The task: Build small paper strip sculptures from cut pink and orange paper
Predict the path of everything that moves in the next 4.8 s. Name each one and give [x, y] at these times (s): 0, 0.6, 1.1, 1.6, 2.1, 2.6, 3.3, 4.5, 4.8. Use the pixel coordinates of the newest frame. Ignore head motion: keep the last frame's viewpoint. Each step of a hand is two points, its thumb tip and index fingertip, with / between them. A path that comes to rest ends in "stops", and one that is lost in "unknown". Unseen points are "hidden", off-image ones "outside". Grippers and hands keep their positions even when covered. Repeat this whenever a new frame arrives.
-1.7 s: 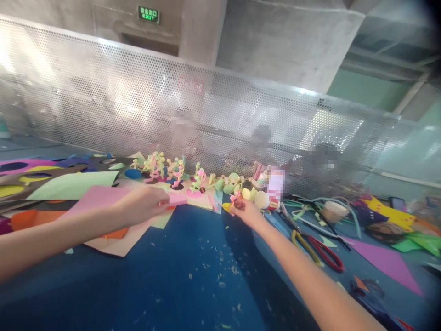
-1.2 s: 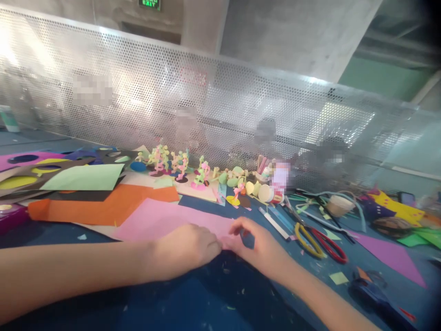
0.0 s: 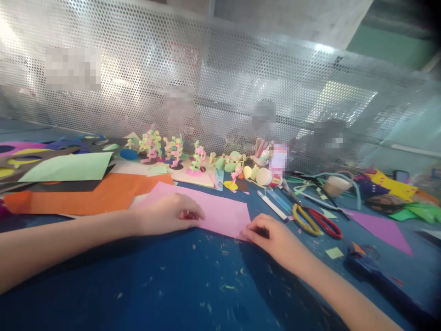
pink paper sheet: [196, 209] [197, 214] [193, 209] [203, 197] [223, 207] [227, 229] [218, 218] [217, 212] [216, 212]
left hand: [197, 221]/[202, 221] [208, 218]/[211, 211] [196, 204]/[203, 196] [201, 175]/[205, 176] [205, 228]/[210, 232] [212, 256]/[221, 241] [212, 238]/[211, 238] [238, 248]/[256, 244] [248, 259]/[258, 245]
right hand: [244, 230]/[247, 238] [245, 231]/[237, 234] [248, 225]/[240, 228] [256, 213]/[258, 202] [259, 213]/[258, 204] [255, 225]/[252, 216] [257, 240]/[257, 247] [256, 232]/[271, 241] [258, 233]/[272, 242]

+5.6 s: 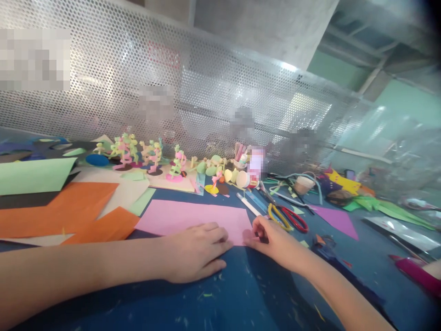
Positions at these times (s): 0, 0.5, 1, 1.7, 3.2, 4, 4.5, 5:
left hand: [226, 267]/[237, 249] [226, 268]/[236, 249] [194, 254]/[211, 249] [172, 239]/[181, 241] [141, 241]/[152, 237] [126, 247]/[146, 231] [122, 248]/[146, 233] [125, 245]/[142, 235]
right hand: [247, 240]/[256, 236] [257, 227]/[258, 230] [238, 260]/[222, 247] [225, 258]/[207, 248] [178, 257]/[162, 248] [201, 256]/[182, 246] unknown

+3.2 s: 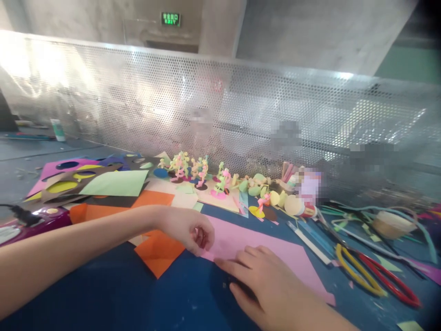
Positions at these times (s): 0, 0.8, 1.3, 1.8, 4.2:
pink paper sheet: [252, 252] [247, 249] [249, 253] [251, 254] [260, 270]
left hand: [199, 255]/[208, 253] [187, 257]/[202, 245] [185, 258]/[202, 247] [187, 255]/[199, 249] [251, 240]/[256, 231]
right hand: [235, 284]/[217, 267] [256, 290]/[234, 271] unknown

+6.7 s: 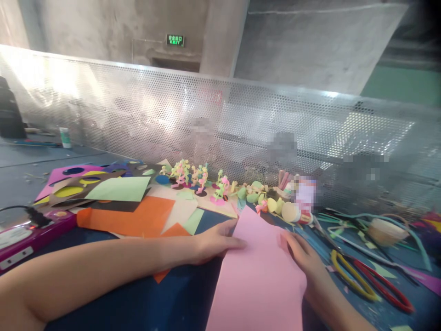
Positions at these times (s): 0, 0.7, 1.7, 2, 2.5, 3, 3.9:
pink paper sheet: [258, 278] [259, 278] [252, 272] [255, 272] [256, 265] [253, 248] [255, 245]
left hand: [251, 249]/[257, 227] [251, 249]/[258, 229] [247, 236]/[250, 221] [246, 230]/[248, 223] [241, 220]/[243, 217] [230, 217]/[234, 219] [237, 223]/[239, 223]
right hand: [283, 231]/[278, 233] [283, 231]/[282, 237] [284, 231]/[275, 238] [276, 234]/[271, 239] [276, 234]/[273, 241] [271, 238]/[268, 247] [276, 235]/[272, 241]

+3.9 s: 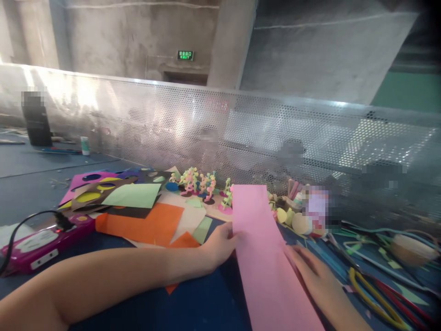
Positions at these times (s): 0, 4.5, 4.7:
pink paper sheet: [265, 257] [238, 197] [238, 197]
red and yellow scissors: [372, 289] hidden [341, 298]
left hand: [247, 234]/[249, 233] [235, 195]/[236, 190] [235, 195]/[236, 190]

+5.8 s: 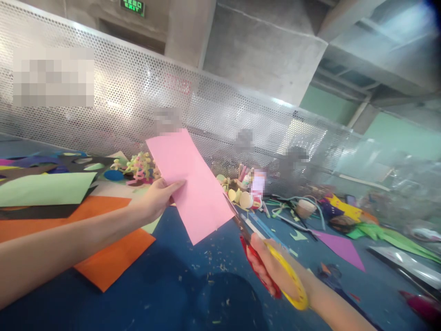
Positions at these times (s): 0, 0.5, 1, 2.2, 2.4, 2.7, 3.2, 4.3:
pink paper sheet: [190, 184] [191, 184] [195, 187] [197, 190] [201, 196] [203, 197] [202, 198] [207, 207]
red and yellow scissors: [263, 257] [262, 257] [256, 249] [256, 247] [253, 245] [253, 243] stops
left hand: [186, 181]/[189, 177] [186, 181]/[189, 177] [190, 185]/[193, 181] [192, 184]/[194, 180] [194, 188]/[197, 184] [195, 190]/[199, 187] [195, 190]/[199, 187] [197, 192]/[203, 187]
right hand: [248, 231]/[258, 265] [246, 232]/[258, 261] [241, 229]/[244, 257] [241, 228]/[251, 256] [242, 225]/[242, 256] [242, 224]/[236, 253] [242, 223]/[250, 257] [238, 223]/[235, 248]

